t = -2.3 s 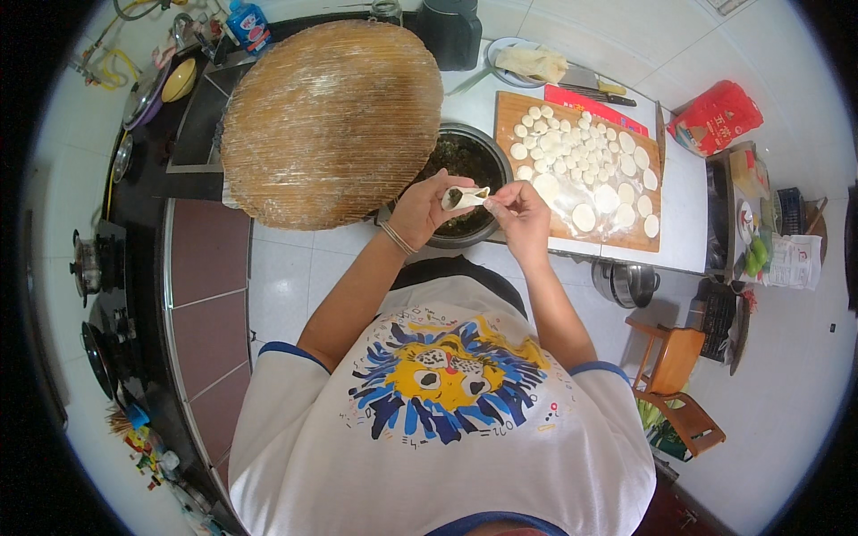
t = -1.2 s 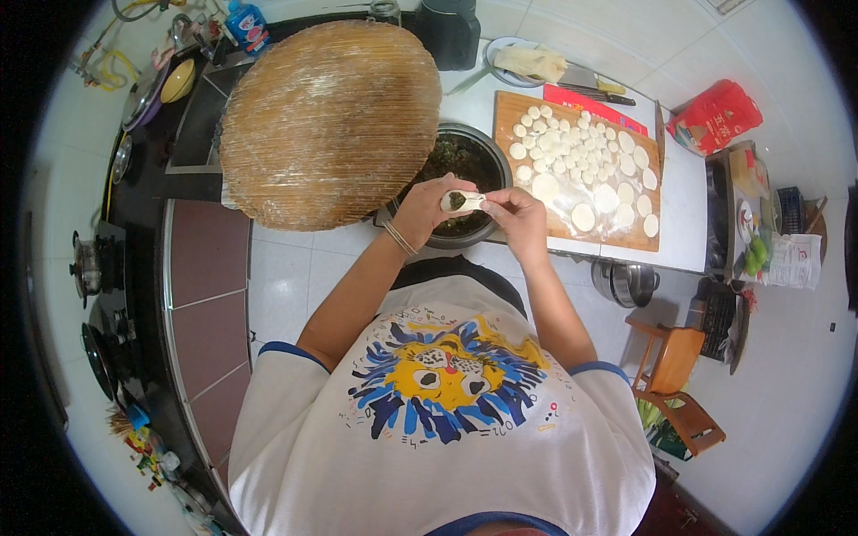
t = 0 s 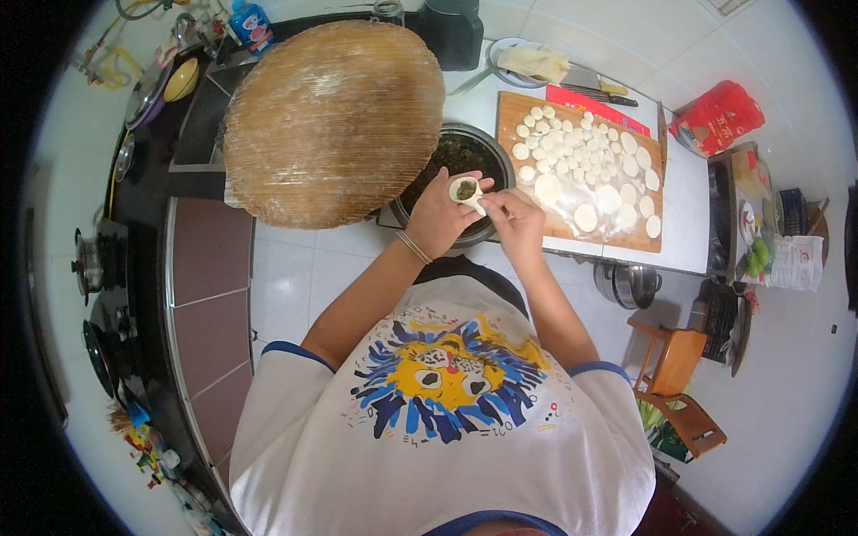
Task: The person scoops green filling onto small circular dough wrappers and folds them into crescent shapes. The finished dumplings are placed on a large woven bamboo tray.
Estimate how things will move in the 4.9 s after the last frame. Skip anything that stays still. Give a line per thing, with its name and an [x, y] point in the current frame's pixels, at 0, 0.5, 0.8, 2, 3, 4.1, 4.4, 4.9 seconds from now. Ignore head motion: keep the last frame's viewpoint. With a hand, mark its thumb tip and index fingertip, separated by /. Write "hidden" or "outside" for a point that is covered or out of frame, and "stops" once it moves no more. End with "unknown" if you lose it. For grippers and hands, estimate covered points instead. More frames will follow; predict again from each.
crescent dumpling with green filling: [466, 193] [471, 198] [472, 201] [478, 211] [480, 212] [478, 212] stops
left hand: [443, 170]/[482, 174] [482, 210]/[487, 187] [481, 208]/[487, 190] [466, 184]/[491, 193] [473, 188]/[492, 198] [465, 177]/[491, 192] [461, 173]/[487, 188] [456, 172]/[485, 192]
right hand: [486, 204]/[488, 199] [481, 210]/[485, 203] [485, 209]/[488, 202] [492, 206]/[492, 201] [489, 205]/[486, 194] [484, 198]/[483, 192] [478, 195]/[476, 190] [483, 198]/[472, 188]

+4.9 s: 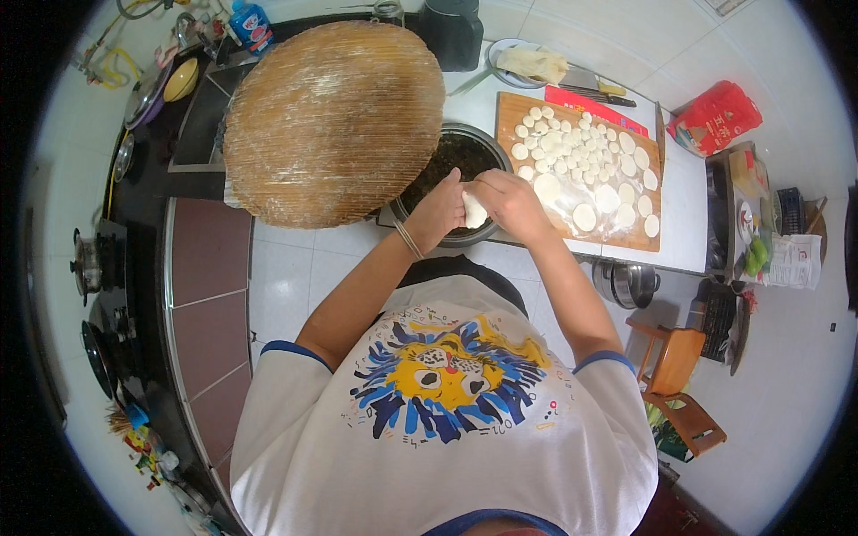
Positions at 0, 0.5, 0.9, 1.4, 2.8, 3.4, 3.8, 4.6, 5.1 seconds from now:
crescent dumpling with green filling: [473, 209] [474, 203] [474, 204] [462, 177] [463, 180] [463, 182] [451, 180] [462, 185] [471, 186]
left hand: [456, 173]/[485, 192] [452, 166]/[487, 183] [451, 167]/[486, 182] [419, 155]/[466, 156] [422, 156]/[467, 155] [428, 161]/[472, 161] [409, 158]/[462, 158] [419, 157]/[472, 161] [437, 162]/[479, 162]
right hand: [483, 198]/[473, 188] [488, 181]/[482, 168] [478, 186]/[479, 181] [485, 192]/[492, 195] [496, 196]/[495, 185] [482, 197]/[484, 187] [521, 178]/[525, 169] [494, 200]/[486, 190] [494, 196]/[498, 191]

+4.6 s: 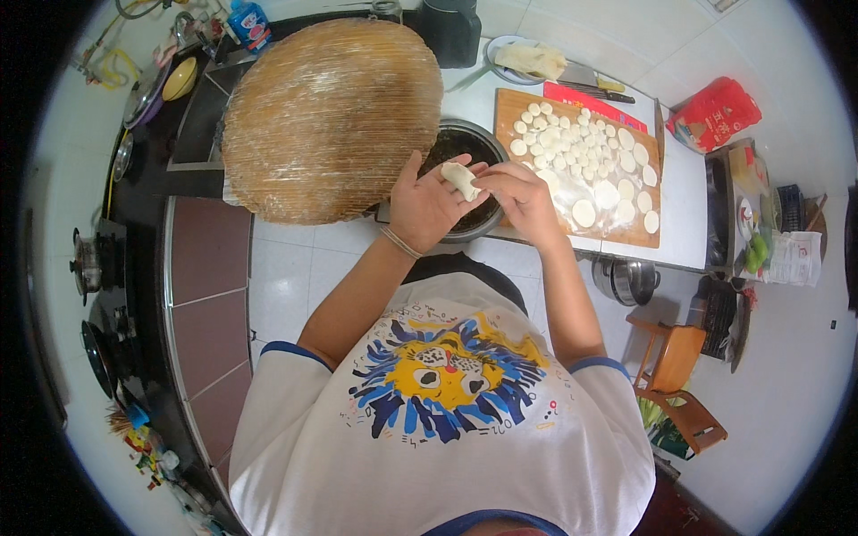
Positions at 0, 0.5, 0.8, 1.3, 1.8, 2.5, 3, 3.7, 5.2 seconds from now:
crescent dumpling with green filling: [460, 180] [468, 181] [474, 187] [477, 187] [474, 188] [475, 192] [476, 205] [475, 203] [471, 191]
left hand: [416, 152]/[470, 156] [434, 157]/[476, 157] [444, 160]/[484, 164] [487, 201]/[482, 165] [483, 189]/[486, 167] [473, 176]/[488, 170] [469, 176]/[486, 173] [460, 163]/[498, 187] [454, 154]/[491, 167]
right hand: [492, 195]/[484, 184] [492, 190]/[496, 186] [501, 190]/[495, 182] [492, 192]/[493, 182] [502, 186]/[492, 181] [501, 186]/[494, 180] [489, 192]/[495, 188] [495, 197]/[493, 188] [497, 177]/[497, 173]

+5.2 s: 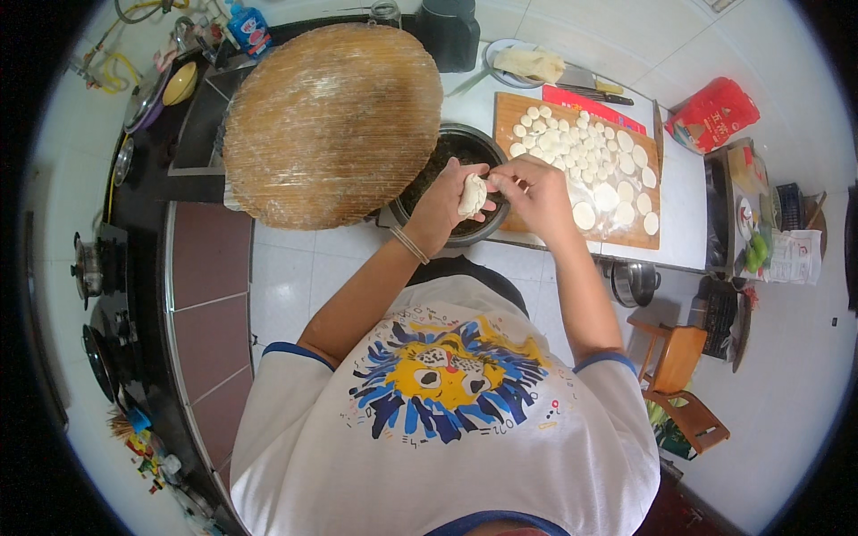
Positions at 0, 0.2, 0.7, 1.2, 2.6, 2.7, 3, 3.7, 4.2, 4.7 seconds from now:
crescent dumpling with green filling: [472, 196] [471, 195] [470, 196] [472, 198] [404, 160] [401, 156] [380, 152] stops
left hand: [455, 159]/[492, 172] [461, 166]/[488, 169] [463, 171]/[485, 170] [462, 169]/[485, 172] [367, 162]/[399, 153] [362, 163]/[392, 155] [339, 174]/[363, 169] [479, 196]/[486, 198] [482, 211]/[486, 210] [505, 185]/[514, 184]
right hand: [498, 182]/[498, 177] [485, 190]/[488, 187] [487, 189]/[488, 186] [486, 185]/[491, 184] [409, 168]/[414, 148] [406, 163]/[411, 145] [399, 157]/[393, 138] [550, 199]/[558, 191] [543, 185]/[550, 185] [533, 189]/[537, 184]

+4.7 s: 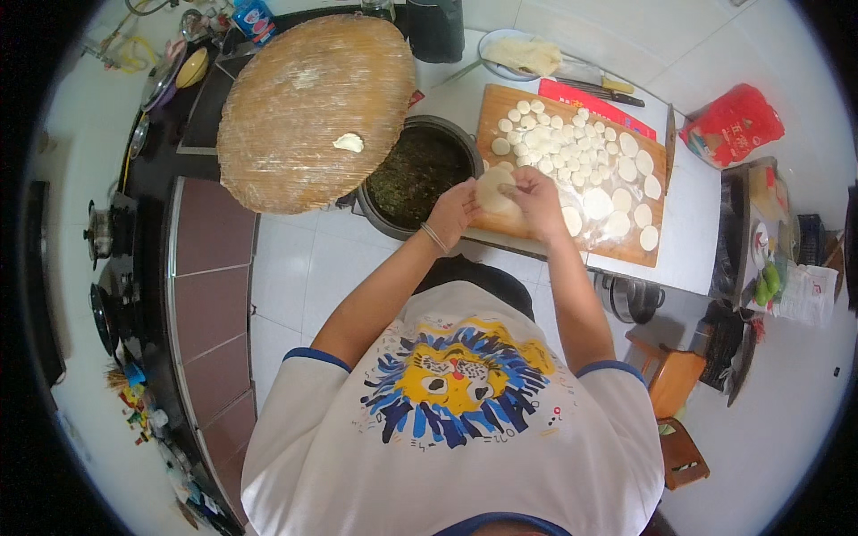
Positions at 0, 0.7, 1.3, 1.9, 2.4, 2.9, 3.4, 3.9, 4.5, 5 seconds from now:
round dough wrapper: [493, 190] [391, 206] [396, 204] [394, 200] [410, 194] [416, 184] stops
metal spoon: hidden [459, 189] [446, 201] [444, 212] [444, 182] [438, 185] [451, 181] [460, 174] [436, 193] [444, 187]
left hand: [470, 182]/[483, 182] [385, 195]/[394, 192] [389, 194]/[399, 190] [382, 189]/[394, 185] [397, 185]/[412, 176] [403, 170]/[431, 171] [403, 169]/[425, 165] [399, 172]/[420, 168] [416, 187]/[432, 182] [416, 189]/[428, 180]
right hand: [501, 188]/[506, 183] [465, 194]/[470, 193] [458, 210]/[458, 209] [463, 215]/[463, 214] [467, 196]/[466, 194] [464, 205]/[458, 197] [467, 203]/[468, 197] [473, 195]/[475, 194] [457, 199]/[458, 194] [465, 191]/[465, 190]

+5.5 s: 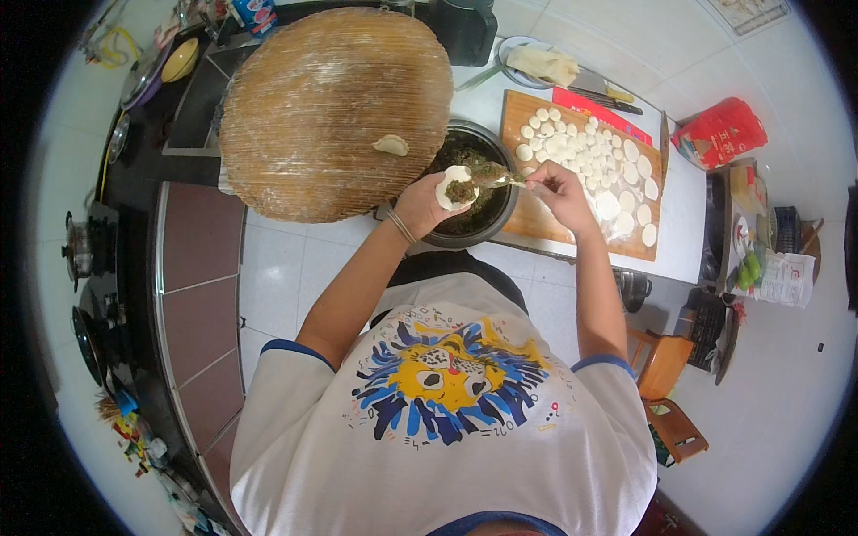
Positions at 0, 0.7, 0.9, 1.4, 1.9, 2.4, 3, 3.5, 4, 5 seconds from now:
round dough wrapper: [456, 189] [457, 189] [456, 189] [456, 190] [459, 190] [462, 197] [458, 194] [442, 200] [453, 195] [452, 190]
metal spoon: [505, 180] [502, 189] [508, 181] [510, 174] [498, 188] [494, 177] [495, 165] [496, 179] [505, 176] hidden
left hand: [449, 183]/[466, 177] [451, 184]/[465, 178] [448, 183]/[463, 177] [451, 186]/[464, 178] [451, 179]/[470, 177] [477, 215]/[474, 190] [466, 204]/[466, 188] [428, 183]/[448, 182] [432, 175]/[458, 174] [429, 171]/[457, 171]
right hand: [529, 187]/[529, 185] [526, 193]/[528, 189] [531, 188]/[532, 185] [530, 192]/[533, 184] [530, 192]/[532, 191] [521, 181]/[525, 183] [522, 176]/[523, 175] [515, 191]/[517, 193] [522, 192]/[521, 189] [493, 206]/[496, 191]

